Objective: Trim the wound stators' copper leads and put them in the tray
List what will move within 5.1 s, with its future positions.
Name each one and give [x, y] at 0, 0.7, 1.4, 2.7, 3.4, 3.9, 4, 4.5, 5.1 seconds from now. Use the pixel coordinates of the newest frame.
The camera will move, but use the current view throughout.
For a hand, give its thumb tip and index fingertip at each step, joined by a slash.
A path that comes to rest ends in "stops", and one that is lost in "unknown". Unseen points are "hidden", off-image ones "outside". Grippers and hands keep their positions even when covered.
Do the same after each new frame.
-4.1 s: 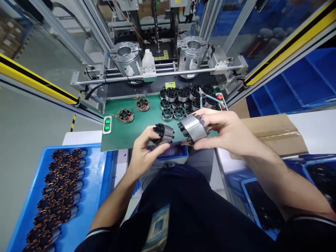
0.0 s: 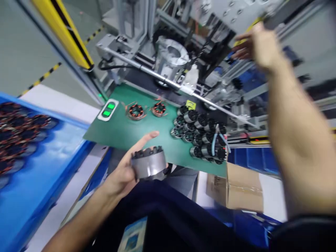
copper-wound stator: [136, 111] [136, 111] [136, 111] [136, 111] [125, 109] [141, 189] [146, 194] [141, 206] [149, 209]
unwound steel stator core: [149, 163] [162, 142] [181, 34] [174, 51] [174, 51] [174, 51] [174, 51] hidden hidden
left hand: [133, 169]/[156, 133] [145, 141]/[167, 132] [138, 132]/[136, 132] [139, 128]/[129, 116] [137, 110]/[123, 104] [150, 193]/[148, 177] [156, 203]/[153, 184] [150, 223]/[147, 188] [148, 227]/[156, 196]

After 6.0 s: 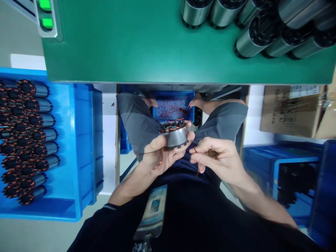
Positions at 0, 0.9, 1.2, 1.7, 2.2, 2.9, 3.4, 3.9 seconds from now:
copper-wound stator: [174, 134] [198, 163] [190, 169] [183, 152] [175, 150] [188, 166] [199, 164] [208, 155]
left hand: [167, 134]/[188, 130] [206, 181]/[206, 147] [202, 192]/[203, 152] [208, 182]/[195, 138] [199, 163]/[183, 137] [202, 188]/[205, 148] [202, 183]/[201, 149] [214, 166]/[220, 163]
right hand: [191, 166]/[195, 157] [221, 163]/[216, 155] [217, 162]/[221, 153] unknown

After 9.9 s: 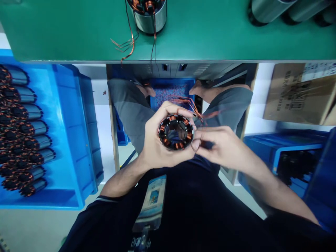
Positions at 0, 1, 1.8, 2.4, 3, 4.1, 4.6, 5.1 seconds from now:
copper-wound stator: [176, 132] [179, 135] [180, 140] [186, 151] [191, 145] [169, 153] [157, 146] [164, 128]
left hand: [203, 166]/[189, 118] [203, 168]/[183, 111] [200, 162]/[189, 126] [211, 168]/[203, 135] [195, 175]/[191, 138] [177, 156]/[182, 152] [170, 146]/[168, 133] [164, 124]/[156, 116]
right hand: [189, 148]/[195, 146] [206, 154]/[198, 143] [223, 130]/[218, 128] [211, 143]/[202, 143] [207, 144]/[213, 157] [259, 138]/[293, 151] unknown

